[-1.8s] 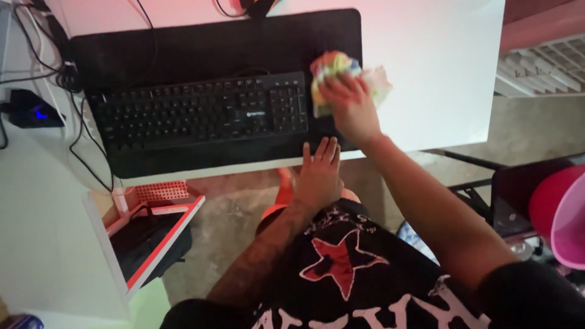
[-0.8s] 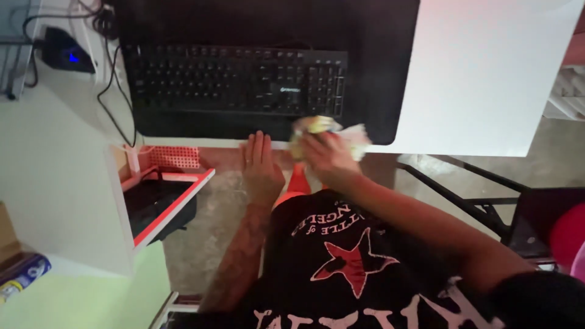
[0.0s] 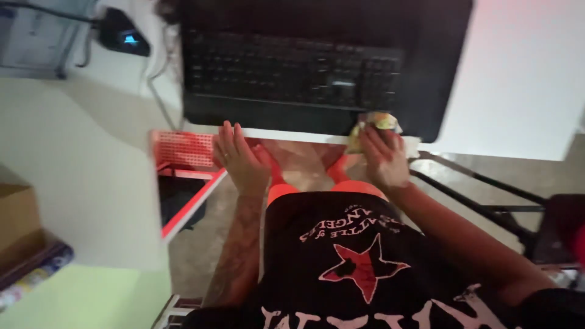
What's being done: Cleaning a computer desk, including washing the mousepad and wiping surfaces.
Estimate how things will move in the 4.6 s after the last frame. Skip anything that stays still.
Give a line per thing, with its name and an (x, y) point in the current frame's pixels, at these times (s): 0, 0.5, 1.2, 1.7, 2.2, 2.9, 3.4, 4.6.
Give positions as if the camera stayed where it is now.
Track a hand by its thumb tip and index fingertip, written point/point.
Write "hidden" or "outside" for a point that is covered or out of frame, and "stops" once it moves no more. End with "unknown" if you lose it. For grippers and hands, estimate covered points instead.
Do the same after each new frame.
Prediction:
multicolored cleaning cloth: (379, 132) (204, 111) (198, 110) (264, 122) (325, 123) (431, 122) outside outside
left hand: (255, 146)/(236, 124) (190, 143)/(176, 122) (165, 127)/(160, 110) (186, 136)/(181, 109) (203, 144)/(204, 119) (360, 151)/(375, 130) (264, 14)/(258, 1) outside
right hand: (367, 152)/(362, 132) (184, 140)/(179, 116) (179, 128)/(175, 99) (247, 144)/(250, 115) (316, 144)/(318, 125) (423, 131)/(419, 118) (356, 5)/outside (192, 6)/outside

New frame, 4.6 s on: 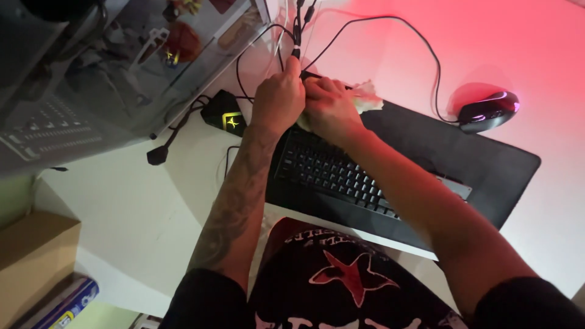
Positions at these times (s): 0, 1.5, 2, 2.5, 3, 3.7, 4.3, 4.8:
multicolored cleaning cloth: (343, 99) (400, 126) (360, 113) (357, 114) (340, 112) (447, 151) (438, 139) (527, 180)
right hand: (309, 117)/(307, 110) (369, 137)/(366, 131) (324, 117)/(324, 115) (361, 114)/(358, 100) (348, 124)/(332, 108) (441, 156)/(452, 142) (431, 145)/(433, 141) (525, 182)/(530, 180)

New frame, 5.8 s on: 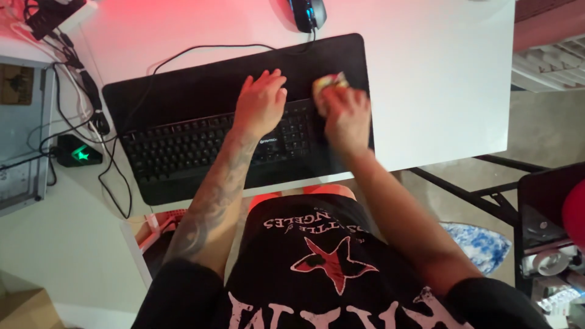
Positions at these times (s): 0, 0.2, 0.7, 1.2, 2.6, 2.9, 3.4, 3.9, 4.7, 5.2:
multicolored cleaning cloth: (327, 90) (350, 80) (353, 88) (353, 88) (146, 140) (173, 155) (157, 130) (270, 147) (293, 117) (143, 100)
black keyboard: (218, 142) (218, 142) (225, 131) (204, 65) (194, 42) stops
left hand: (281, 94)/(282, 82) (206, 121)/(190, 112) (123, 153)/(140, 163) (101, 97)/(111, 96) (154, 189)/(132, 167) (148, 191)/(130, 175) (144, 211)/(137, 196) (139, 208)/(139, 196) (148, 208)/(149, 189) (164, 187)/(153, 166)
right hand: (331, 106)/(324, 97) (339, 114)/(335, 85) (309, 123)/(316, 113) (293, 47)/(301, 40) (120, 154)/(103, 138) (149, 172)/(134, 153) (134, 130)/(118, 120) (263, 155)/(255, 137) (281, 123)/(292, 106) (146, 117)/(132, 97)

